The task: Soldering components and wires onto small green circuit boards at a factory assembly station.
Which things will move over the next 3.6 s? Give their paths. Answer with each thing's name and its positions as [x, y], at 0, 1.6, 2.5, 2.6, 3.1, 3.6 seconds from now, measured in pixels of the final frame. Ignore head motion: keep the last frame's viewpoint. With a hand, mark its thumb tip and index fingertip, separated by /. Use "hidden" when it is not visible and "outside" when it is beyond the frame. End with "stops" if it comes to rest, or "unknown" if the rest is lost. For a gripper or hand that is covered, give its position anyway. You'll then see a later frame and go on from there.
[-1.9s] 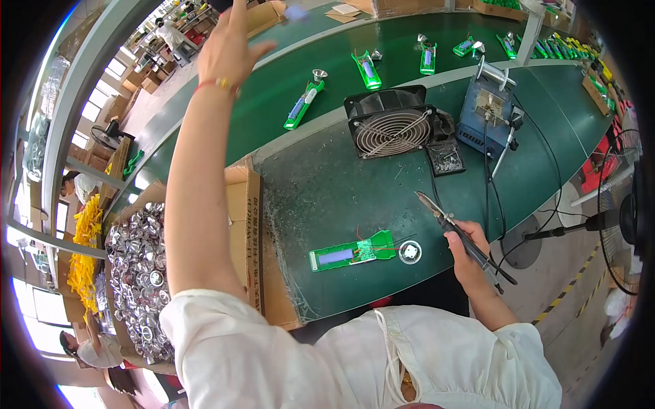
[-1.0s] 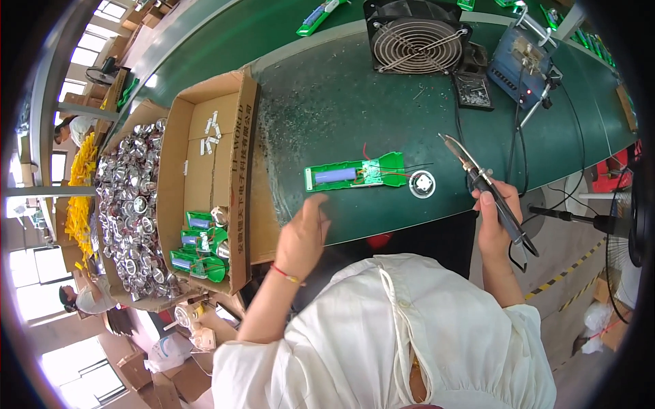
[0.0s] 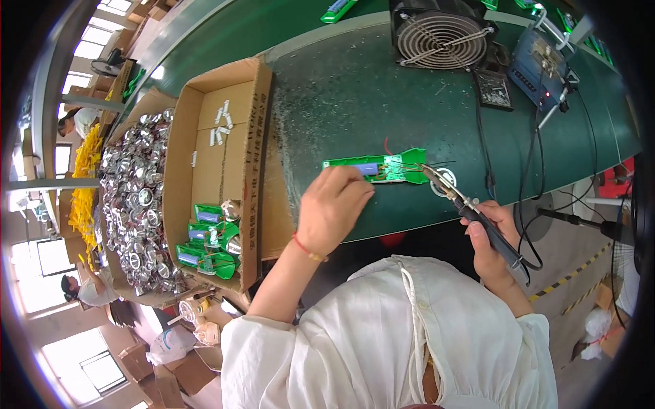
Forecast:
soldering iron: [478, 219] [468, 213] [480, 208] [486, 205] [488, 206] [512, 196]
green flashlight assembly: [377, 169] [377, 169] [377, 169] [377, 169] [376, 171] [347, 127]
left hand: [365, 189]/[367, 185] [378, 183]/[381, 178] [374, 177]/[377, 168] [336, 160]/[333, 141] [326, 175]/[331, 156] [314, 150]/[315, 122]
right hand: [472, 223]/[477, 207] [457, 209]/[462, 201] [471, 201]/[475, 195] [479, 200]/[482, 194] [482, 201]/[484, 195] [503, 186]/[504, 184]

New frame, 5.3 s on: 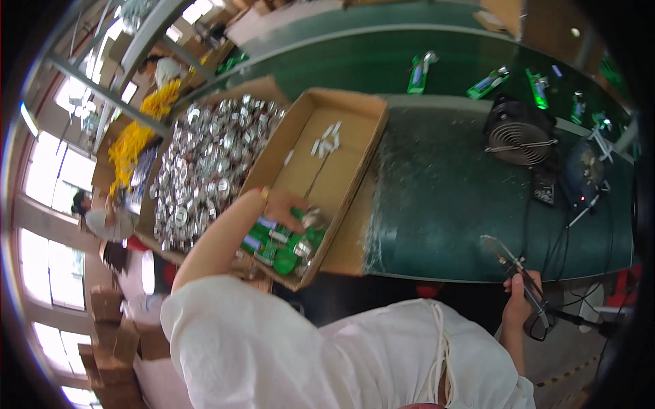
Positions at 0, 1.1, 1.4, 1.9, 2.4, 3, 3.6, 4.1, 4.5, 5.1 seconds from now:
soldering iron: [521, 279] [543, 278] [541, 272] [539, 270] [531, 262] [511, 254] [510, 256] [527, 263] [530, 267] [528, 270]
green flashlight assembly: [290, 216] [457, 189] [457, 189] [467, 201] [475, 204] stops
green flashlight assembly: [281, 231] [454, 217] [446, 246] [448, 249] [448, 249] [448, 249] [448, 249] [448, 249] [431, 265] [415, 258]
left hand: [298, 234]/[302, 214] [442, 223]/[450, 190] [424, 249]/[442, 229] [443, 208]/[464, 186] [458, 223]/[465, 219] [458, 210]/[459, 207] [460, 211]/[460, 208] [460, 209]/[460, 206] [420, 255]/[423, 248] [429, 199]/[430, 195]
right hand: [517, 273]/[517, 271] [543, 276]/[542, 274] [542, 268]/[541, 266] [542, 266]/[542, 265] [530, 257]/[531, 254] [503, 246]/[507, 245] [505, 247]/[508, 247] [522, 255]/[523, 254] [527, 259]/[527, 258] [524, 263]/[525, 261]

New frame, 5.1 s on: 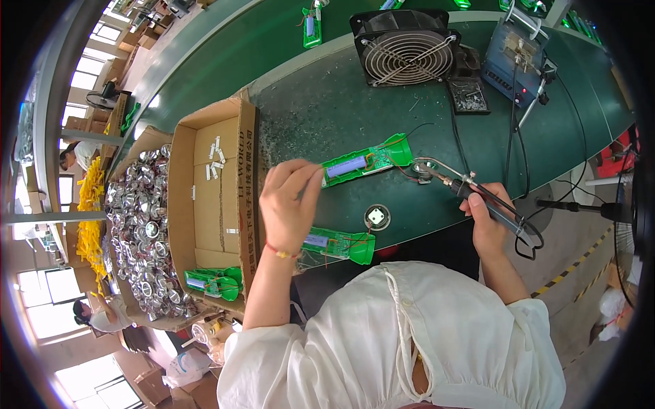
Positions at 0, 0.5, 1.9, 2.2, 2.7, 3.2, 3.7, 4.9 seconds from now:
soldering iron: [481, 199] [476, 195] [453, 189] [464, 186] [480, 183] [495, 186] [490, 190] [443, 196]
green flashlight assembly: [365, 161] [365, 161] [365, 161] [365, 161] [366, 155] [275, 43] [281, 50] [281, 50]
green flashlight assembly: [335, 243] [335, 243] [335, 243] [335, 243] [335, 243] [335, 243] [340, 239] [358, 176]
left hand: [320, 175]/[319, 171] [307, 210]/[311, 189] [370, 172]/[367, 174] [370, 172]/[367, 174] [350, 180]/[349, 147] [282, 68]/[260, 57] [317, 244]/[330, 215] [360, 178]/[357, 177]
right hand: [472, 193]/[474, 189] [469, 189]/[471, 185] [443, 184]/[448, 180] [452, 180]/[456, 178] [472, 176]/[473, 174] [489, 175]/[490, 176] [482, 182]/[483, 180] [429, 190]/[433, 186]

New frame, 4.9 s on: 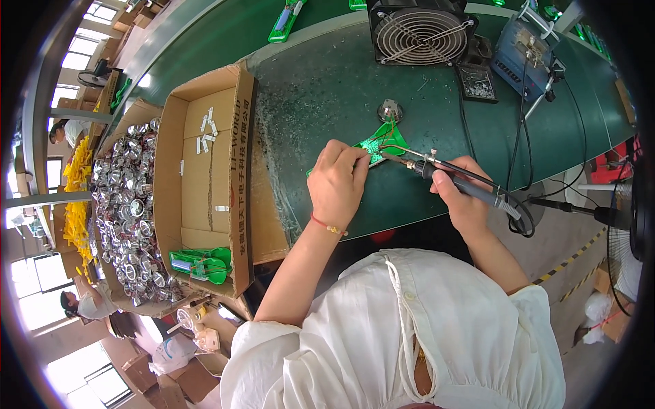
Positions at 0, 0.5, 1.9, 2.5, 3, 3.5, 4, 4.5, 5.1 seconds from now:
soldering iron: [450, 179] [450, 171] [459, 174] [456, 163] [509, 153] [469, 166] [437, 175] [451, 191] [450, 200]
green flashlight assembly: [369, 151] [369, 151] [369, 151] [369, 151] [369, 151] [369, 151] [354, 172] stops
left hand: [363, 156]/[360, 154] [364, 156]/[361, 155] [360, 155]/[357, 154] [360, 157]/[359, 155] [358, 159]/[356, 158] [307, 220]/[321, 202] [339, 177]/[340, 165] [334, 199]/[336, 187] [354, 183]/[354, 179]
right hand: [436, 172]/[441, 168] [434, 163]/[439, 161] [445, 166]/[447, 162] [444, 157]/[447, 155] [503, 137]/[509, 127] [454, 158]/[458, 141] [424, 172]/[426, 149] [441, 191]/[441, 169] [436, 197]/[442, 190]

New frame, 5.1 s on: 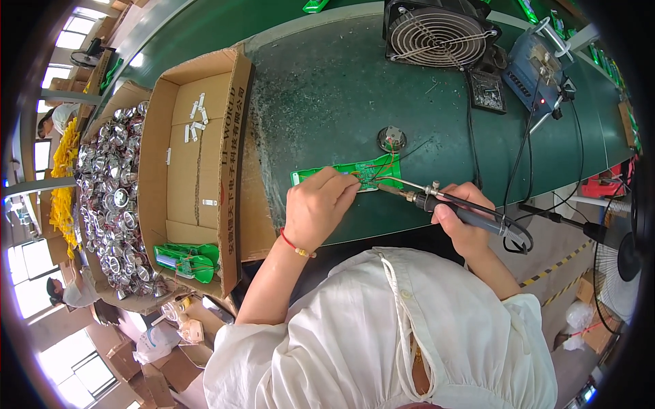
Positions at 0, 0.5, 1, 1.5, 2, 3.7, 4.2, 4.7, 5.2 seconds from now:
soldering iron: [449, 211] [447, 210] [447, 208] [449, 205] [475, 190] [493, 185] [517, 209] [511, 208] [501, 201]
green flashlight assembly: [183, 264] [183, 264] [183, 264] [183, 264] [183, 264] [189, 247] [334, 134] [345, 134] [344, 136]
green flashlight assembly: [189, 252] [189, 252] [189, 252] [189, 252] [189, 252] [190, 237] [363, 138] [336, 197] [330, 192]
right hand: [436, 207]/[442, 199] [434, 203]/[439, 198] [436, 202]/[439, 198] [438, 197]/[442, 194] [471, 180]/[471, 182] [491, 178]/[486, 177] [515, 200]/[511, 197] [508, 195]/[505, 194] [500, 193]/[498, 191]

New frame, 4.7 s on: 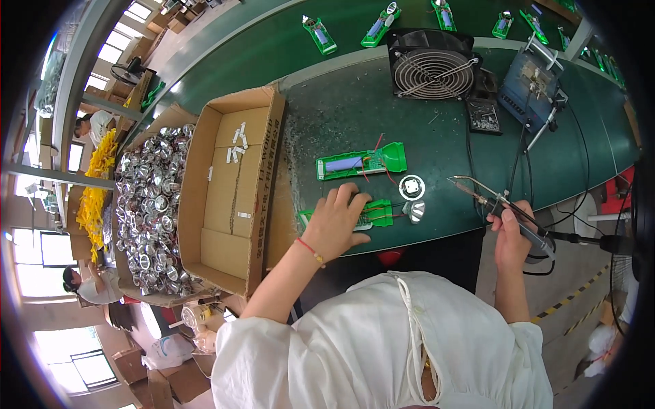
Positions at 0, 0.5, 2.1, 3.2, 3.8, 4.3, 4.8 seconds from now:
soldering iron: [511, 219] [500, 213] stops
small white plastic insert: [320, 170] [320, 173] [338, 186] [329, 181] [326, 181] [315, 171] [330, 182]
left hand: [363, 235]/[365, 195] [314, 178]/[311, 161] [333, 174]/[325, 173] [322, 174]/[323, 168] [327, 188]/[323, 179] [311, 178]/[311, 170] [314, 181]/[328, 173]
right hand: [507, 207]/[504, 207] [498, 205]/[497, 204] stops

